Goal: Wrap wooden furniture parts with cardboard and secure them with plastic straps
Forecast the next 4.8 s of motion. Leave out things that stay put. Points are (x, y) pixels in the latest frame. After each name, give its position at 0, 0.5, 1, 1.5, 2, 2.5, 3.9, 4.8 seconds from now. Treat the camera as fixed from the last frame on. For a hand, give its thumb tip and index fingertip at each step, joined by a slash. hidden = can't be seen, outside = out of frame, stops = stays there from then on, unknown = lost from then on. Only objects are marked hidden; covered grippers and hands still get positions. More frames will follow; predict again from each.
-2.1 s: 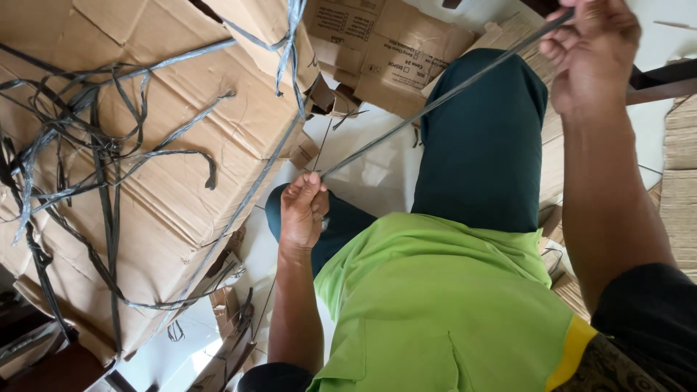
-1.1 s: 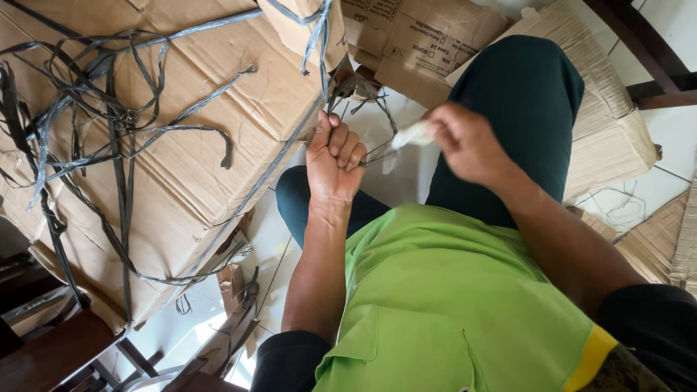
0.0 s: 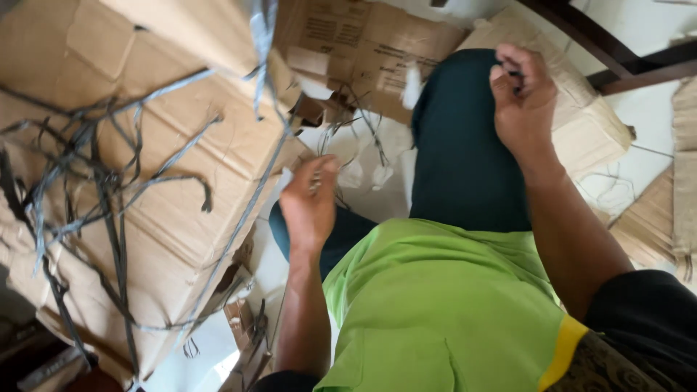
grey plastic strap: (325, 174) (310, 114) (249, 117) (255, 117) (220, 111) (318, 136) hidden (320, 226)
plain ribbed cardboard sheet: (572, 114) (572, 114) (501, 51) (474, 42) stops
left hand: (332, 167)/(332, 158) (296, 93)/(239, 72) (229, 102)/(152, 122) (228, 103)/(164, 117) (198, 119)/(186, 85) (304, 89)/(225, 74) unknown
right hand: (497, 69)/(501, 48) (590, 173)/(638, 177) (500, 148)/(502, 133) (525, 218)/(532, 214) (528, 206)/(525, 201) (428, 84)/(418, 72) (345, 152)/(351, 153) (321, 211)/(313, 206)

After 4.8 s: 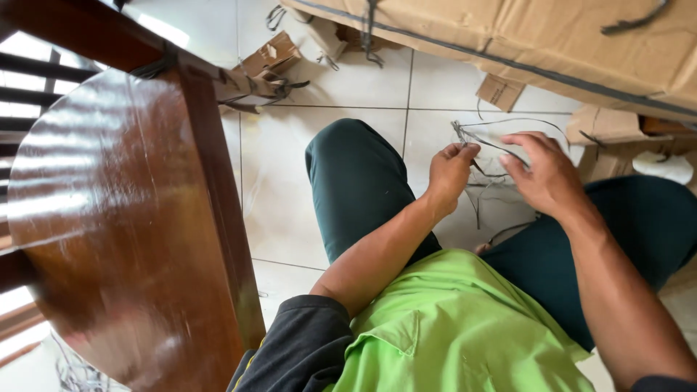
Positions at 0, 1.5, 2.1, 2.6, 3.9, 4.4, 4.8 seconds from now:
grey plastic strap: (470, 152) (556, 59) (516, 128) outside outside outside outside
left hand: (476, 148)/(472, 149) (532, 143)/(535, 141) (544, 65)/(570, 82) outside outside outside outside
right hand: (508, 157)/(504, 142) (561, 112)/(553, 70) (513, 179)/(502, 181) (690, 162)/outside outside outside outside

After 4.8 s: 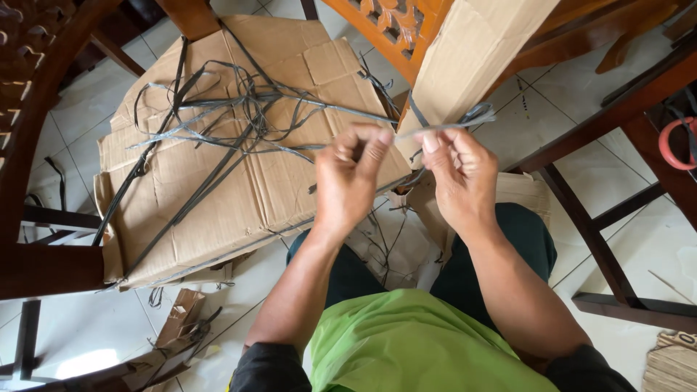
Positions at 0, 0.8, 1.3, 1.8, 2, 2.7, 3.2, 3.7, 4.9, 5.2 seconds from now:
grey plastic strap: (408, 134) (357, 122) (380, 97) (382, 112) (377, 101) (463, 89) (468, 67) (485, 65) (487, 61) (481, 47)
left hand: (383, 128)/(387, 138) outside/(383, 4) outside outside outside (480, 104)/(495, 121) (495, 117)/(499, 122) (494, 112)/(489, 86) (462, 71)/(468, 83) (426, 62)/(427, 81)
right hand: (426, 140)/(417, 140) (471, 161)/(457, 159) (502, 106)/(495, 93) outside outside (490, 137)/(477, 145) (483, 99)/(479, 98) (505, 86)/(505, 70) (512, 73)/(516, 78) (547, 30)/(533, 51)

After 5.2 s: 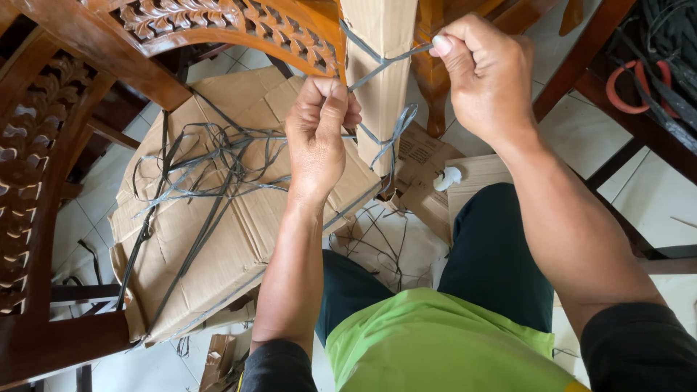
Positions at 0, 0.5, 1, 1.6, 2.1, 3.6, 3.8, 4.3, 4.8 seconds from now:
left hand: (338, 88)/(346, 103) (346, 82)/(347, 101) (385, 77)/(379, 89) (375, 69)/(371, 83) (384, 79)/(389, 87) (381, 90)/(363, 63) (382, 92)/(361, 70) (380, 90)/(352, 75) (383, 90)/(352, 70)
right hand: (441, 32)/(438, 51) (457, 53)/(448, 69) (444, 74)/(434, 84) (443, 23)/(424, 38) (398, 96)/(384, 60) (387, 87)/(394, 71) (395, 83)/(400, 76) (393, 88)/(400, 77) (408, 72)/(405, 83)

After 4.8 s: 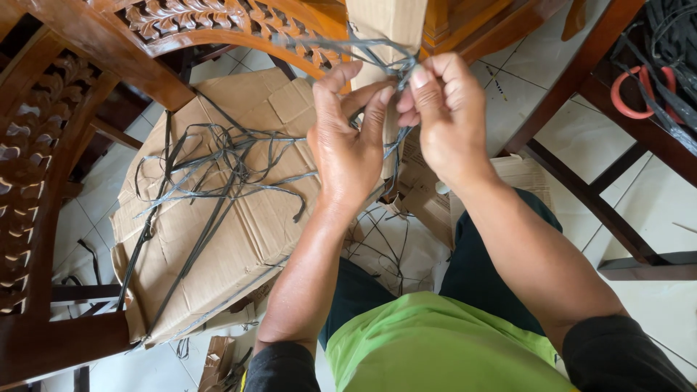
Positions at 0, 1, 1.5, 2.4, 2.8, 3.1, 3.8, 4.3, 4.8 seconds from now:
grey plastic strap: (401, 69) (388, 70) (362, 98) stops
printed brown cardboard piece: (423, 191) (423, 191) (423, 191) (423, 191) (423, 191) (404, 138) (399, 160) (409, 165) (403, 197)
left hand: (388, 93)/(357, 72) (351, 89)/(323, 94) (309, 149)/(283, 133) (293, 219)/(281, 210) (292, 219)/(280, 211) (294, 218)/(280, 210) (294, 217)/(280, 208) (289, 213)/(276, 206) (286, 215)/(273, 205)
right hand: (413, 75)/(409, 86) (451, 27)/(453, 36) (467, 48)/(458, 45) (450, 180)/(445, 175) (423, 178)/(420, 175) (409, 167)/(413, 164) (432, 142)/(430, 143) (449, 150)/(446, 154) (426, 161)/(423, 159)

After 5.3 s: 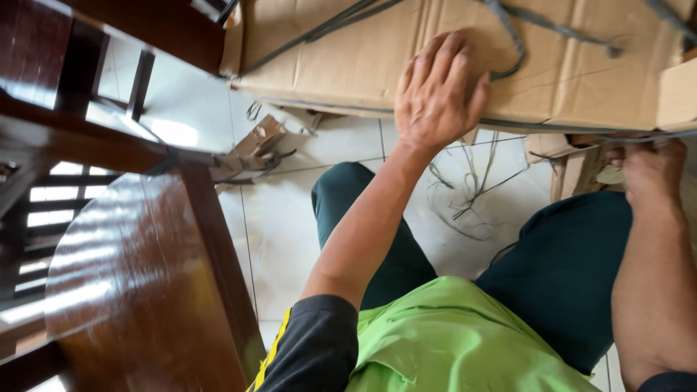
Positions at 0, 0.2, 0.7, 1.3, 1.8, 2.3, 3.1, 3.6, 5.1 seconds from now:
plain ribbed cardboard sheet: outside outside outside outside (666, 260) (665, 256) (665, 268) (673, 283) (652, 285)
printed brown cardboard piece: (583, 174) (578, 176) (591, 173) (640, 150) (640, 150) (640, 150) (640, 150) (640, 150) (614, 161)
left hand: (487, 75)/(470, 47) (485, 75)/(468, 49) (483, 75)/(471, 52) (494, 80)/(482, 50) (511, 82)/(499, 56) (507, 81)/(494, 56) (503, 75)/(491, 48) (504, 76)/(495, 48) (491, 82)/(482, 56)
right hand: (621, 132)/(619, 131) (607, 137)/(606, 138) (635, 141)/(636, 140) (582, 216)/(582, 213) (545, 247)/(570, 232) (566, 220)/(588, 204) (570, 225)/(600, 212) (602, 272)/(623, 257) (576, 239)/(579, 236)

